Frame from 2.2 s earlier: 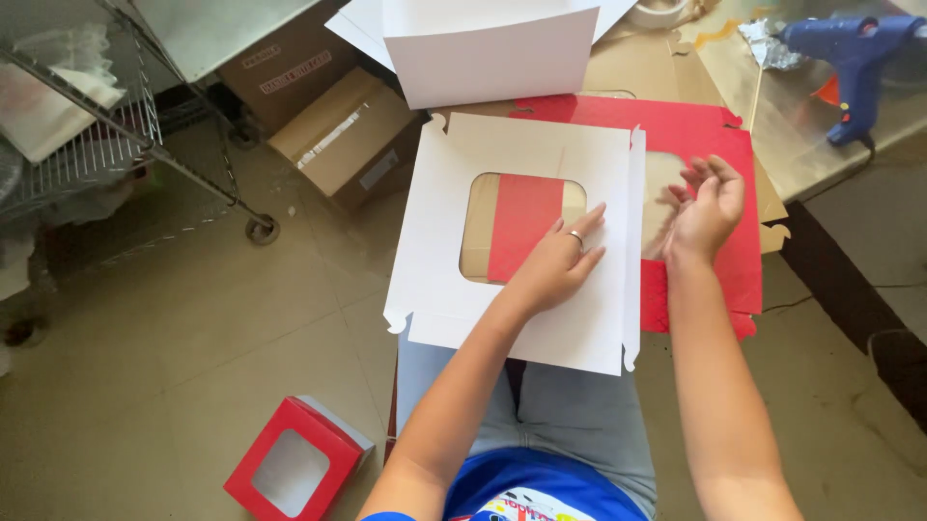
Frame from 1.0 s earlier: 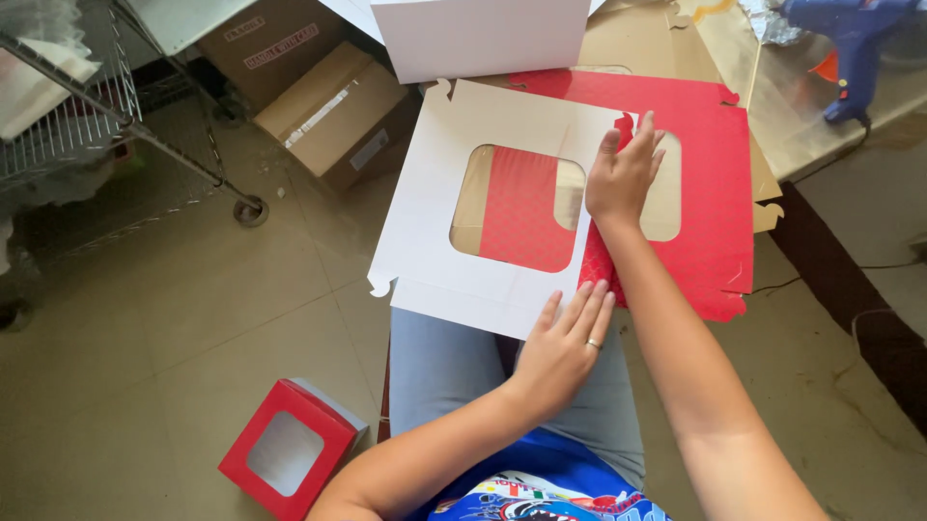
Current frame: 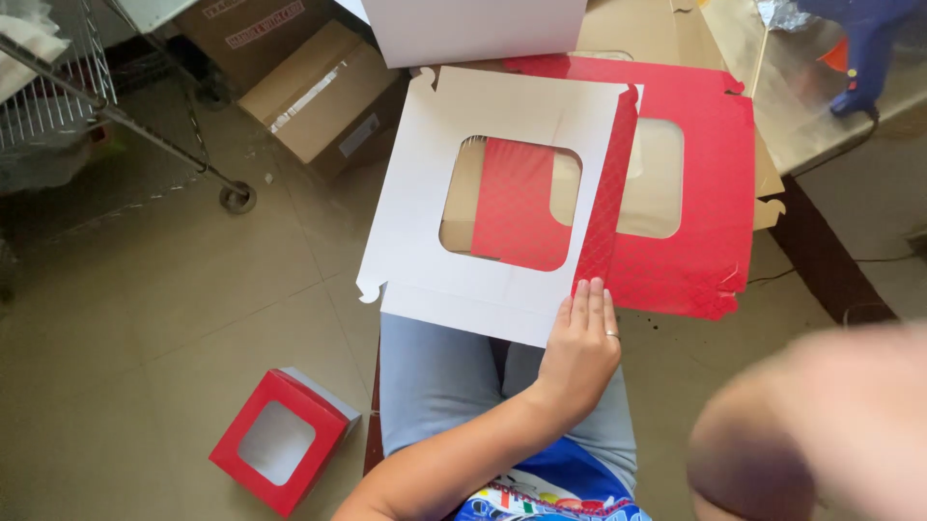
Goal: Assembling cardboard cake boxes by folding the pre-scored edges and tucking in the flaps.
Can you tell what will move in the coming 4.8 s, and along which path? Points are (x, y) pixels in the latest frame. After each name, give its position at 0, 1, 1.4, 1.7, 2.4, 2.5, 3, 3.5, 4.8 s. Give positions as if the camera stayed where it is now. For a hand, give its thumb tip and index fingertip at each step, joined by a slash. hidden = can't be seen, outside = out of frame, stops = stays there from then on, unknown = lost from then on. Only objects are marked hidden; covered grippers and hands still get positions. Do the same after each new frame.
white and red windowed cake box lid: (510, 203) (515, 200) (553, 205) (554, 202) (564, 199) (562, 194) (564, 185) (558, 183) (557, 198)
left hand: (602, 331)/(602, 287) (452, 314)/(485, 283) (512, 335)/(531, 309) (519, 338)/(533, 307) (523, 322)/(527, 308) (526, 315)/(526, 306) (544, 277)/(529, 274) (536, 228)/(535, 216) (536, 264)/(529, 228)
right hand: (795, 174)/(822, 127) (681, 462)/(693, 409) (611, 356)/(614, 301) (646, 321)/(652, 267) (589, 348)/(602, 323) (585, 348)/(601, 316) (601, 283)/(611, 281) (569, 256)/(597, 205) (576, 271)/(591, 225)

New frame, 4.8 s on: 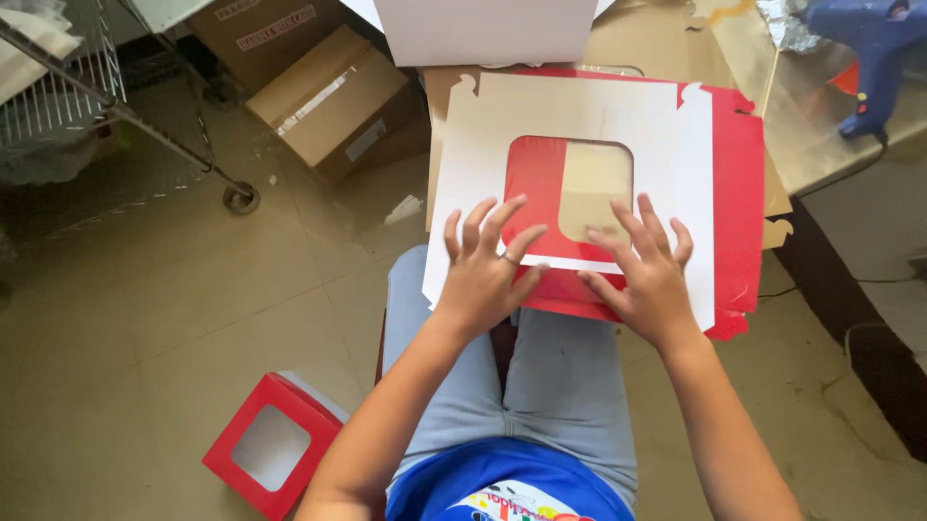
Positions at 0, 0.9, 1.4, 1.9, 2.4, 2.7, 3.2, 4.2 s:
white and red windowed cake box lid: (568, 198) (579, 198) (560, 211) (558, 207) (561, 218) (561, 234) (535, 244) (550, 240)
left hand: (545, 264)/(539, 227) (513, 337)/(526, 314) (512, 298)/(497, 247) (589, 333)/(601, 282) (569, 347)/(589, 298) (514, 279)/(485, 221) (592, 342)/(609, 277) (611, 327)/(625, 271)
right hand: (584, 273)/(601, 227) (607, 337)/(602, 313) (812, 290)/(799, 252) (626, 255)/(664, 216) (676, 272)/(731, 238) (612, 347)/(691, 308) (716, 309)/(761, 289) (657, 270)/(696, 245)

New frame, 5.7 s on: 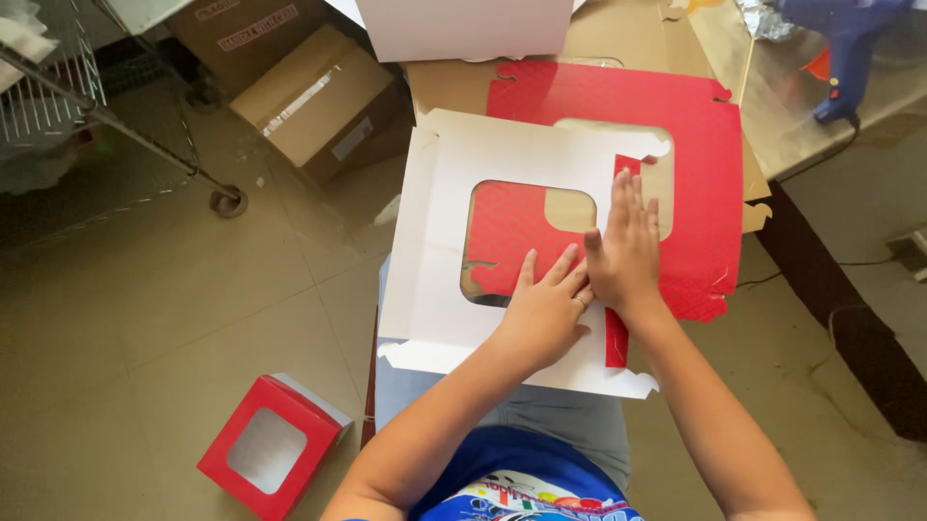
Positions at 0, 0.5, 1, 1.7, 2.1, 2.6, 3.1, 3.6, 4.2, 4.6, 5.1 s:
left hand: (583, 333)/(598, 278) (585, 315)/(593, 288) (611, 353)/(595, 261) (602, 348)/(593, 255) (611, 345)/(597, 259) (610, 333)/(599, 255) (613, 321)/(596, 256) (616, 326)/(602, 258) (608, 311)/(597, 253) (588, 313)/(599, 264) (584, 311)/(598, 264)
right hand: (586, 229)/(624, 175) (583, 222)/(620, 177) (616, 210)/(627, 176) (611, 220)/(615, 178) (602, 228)/(609, 182) (604, 228)/(608, 180) (606, 227)/(607, 181) (595, 210)/(609, 182) (611, 211)/(622, 174) (655, 225)/(697, 199) (621, 214)/(668, 171)

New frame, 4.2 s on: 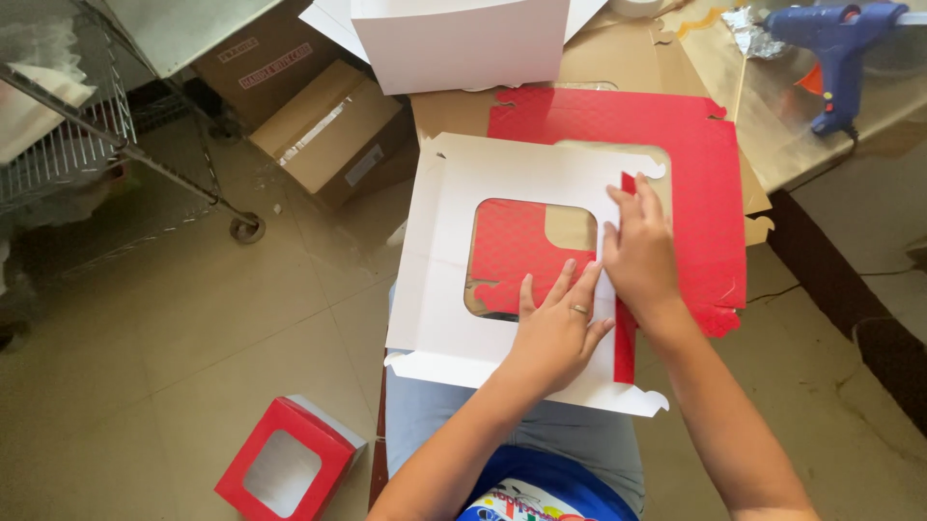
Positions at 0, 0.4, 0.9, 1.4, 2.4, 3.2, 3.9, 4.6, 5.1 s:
left hand: (608, 321)/(595, 264) (590, 323)/(597, 274) (586, 322)/(597, 274) (586, 321)/(591, 284) (583, 319)/(588, 281) (554, 284)/(569, 258) outside (302, 105)/(277, 74) (291, 171)/(263, 150)
right hand: (607, 222)/(616, 186) (653, 234)/(693, 206) (616, 225)/(661, 181) (581, 225)/(618, 181) (597, 224)/(600, 201) (584, 233)/(586, 215) (581, 237)/(577, 225) (598, 238)/(589, 230) (588, 237)/(583, 226)

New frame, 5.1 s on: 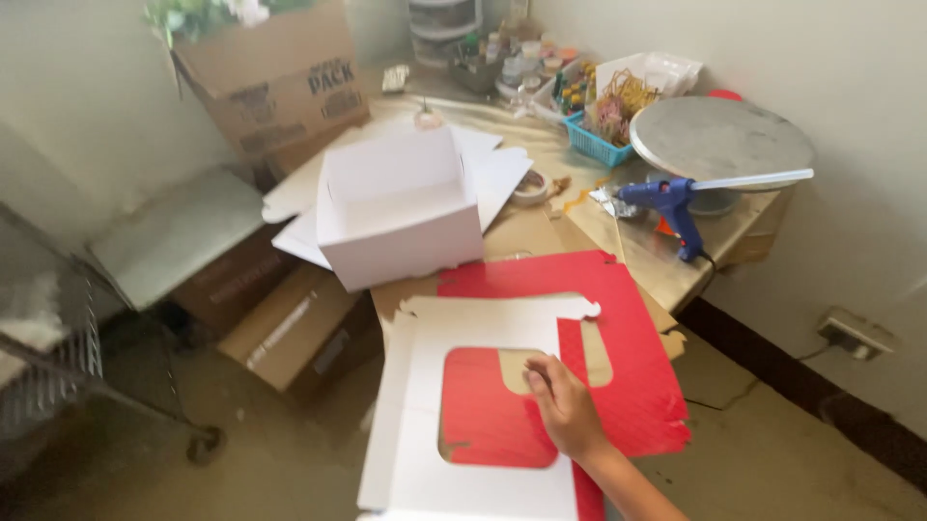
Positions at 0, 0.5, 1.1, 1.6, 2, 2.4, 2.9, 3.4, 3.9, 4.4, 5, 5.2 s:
white and red windowed cake box lid: (498, 407) (495, 398) (503, 395) (501, 392) (503, 388) (498, 387) (498, 386) (499, 386) (498, 386) (496, 389) (509, 354) (510, 341)
left hand: (282, 366)/(260, 355) (324, 462)/(246, 457) (508, 398)/(508, 371) (550, 404)/(532, 361) (547, 404)/(530, 362) (547, 405)/(528, 361) (543, 400)/(525, 357) (550, 410)/(526, 359) (565, 435)/(526, 361) (527, 441)/(510, 385) (502, 407)/(470, 361) (501, 395)/(464, 345)
right hand: (534, 368)/(529, 359) (531, 366)/(526, 359) (538, 365)/(538, 349) (566, 341)/(578, 308) (523, 360)/(554, 325) (535, 347)/(554, 311) (529, 345)/(554, 309) (535, 360)/(552, 325) (539, 351)/(557, 319) (570, 362)/(581, 316) (601, 431)/(645, 393) (601, 466)/(616, 426)

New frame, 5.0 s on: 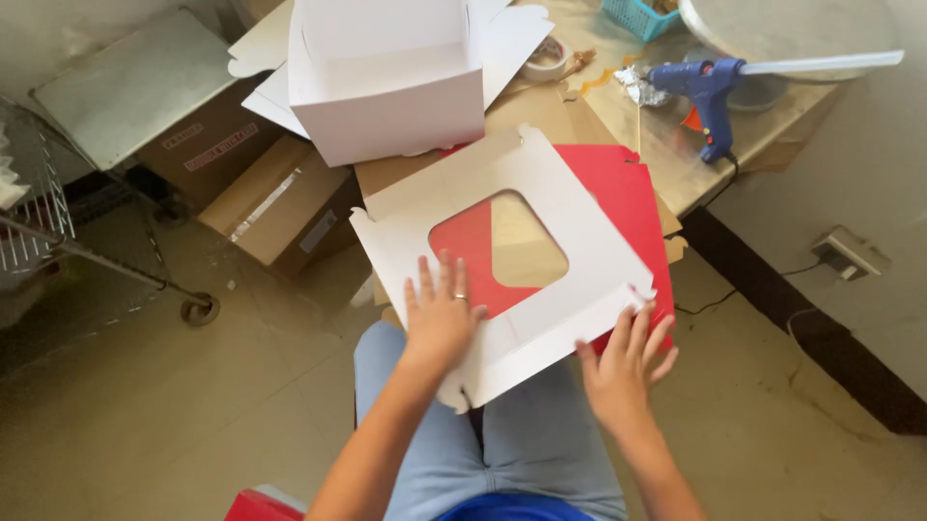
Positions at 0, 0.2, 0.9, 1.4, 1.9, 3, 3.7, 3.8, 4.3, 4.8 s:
white and red windowed cake box lid: (497, 258) (498, 244) (503, 269) (487, 267) (492, 271) (479, 252) stops
left hand: (483, 310)/(454, 262) (483, 299)/(448, 244) (573, 340)/(568, 290) (580, 297)/(579, 252) (561, 292)/(563, 254) (555, 237)/(550, 205) (543, 228)/(542, 194) (524, 211)/(515, 181) (509, 199)/(506, 180) (500, 194)/(505, 177)
right hand: (582, 341)/(633, 308) (577, 374)/(598, 338) (660, 258)/(638, 258) (590, 268)/(604, 254) (645, 226)/(623, 213) (614, 204)/(577, 184) (539, 219)/(562, 191) (532, 224)/(561, 193) (515, 233)/(548, 200) (506, 244)/(537, 203)

